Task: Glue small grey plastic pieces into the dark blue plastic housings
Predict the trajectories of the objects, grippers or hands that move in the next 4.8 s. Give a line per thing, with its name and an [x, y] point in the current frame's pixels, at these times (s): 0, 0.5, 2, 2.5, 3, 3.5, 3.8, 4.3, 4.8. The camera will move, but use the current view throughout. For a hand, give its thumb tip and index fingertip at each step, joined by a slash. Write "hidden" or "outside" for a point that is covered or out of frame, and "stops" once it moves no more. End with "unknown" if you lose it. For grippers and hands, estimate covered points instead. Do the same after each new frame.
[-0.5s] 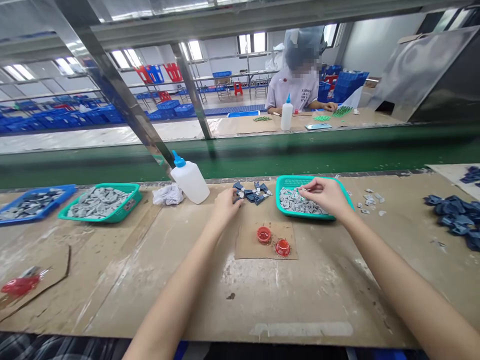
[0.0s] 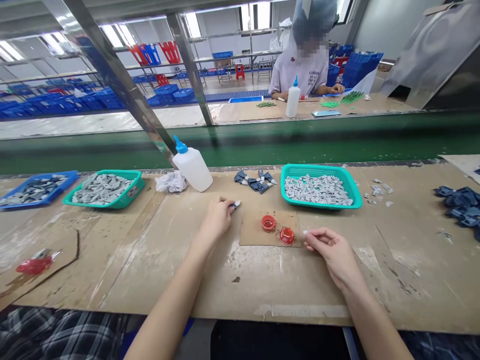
dark blue plastic housing with grey tip: [233, 206] [220, 219] [279, 251] [287, 256] [295, 268] [287, 248] [275, 240] [191, 233] [213, 228]
small grey plastic piece: [305, 233] [294, 231] [288, 252] [293, 259] [300, 268] [291, 257] [274, 244] hidden hidden
left hand: [231, 207]/[236, 205] [224, 220]/[225, 217] [282, 255]/[276, 239] [289, 259]/[287, 245] [292, 271]/[293, 257] [297, 264]/[291, 234] [277, 245]/[280, 227] [198, 234]/[192, 222] [211, 232]/[216, 218]
right hand: [304, 235]/[308, 236] [295, 230]/[296, 232] [289, 253]/[292, 256] [291, 257]/[295, 258] [297, 264]/[303, 268] [295, 258]/[302, 268] [320, 232]/[300, 237] [307, 184]/[301, 182] unknown

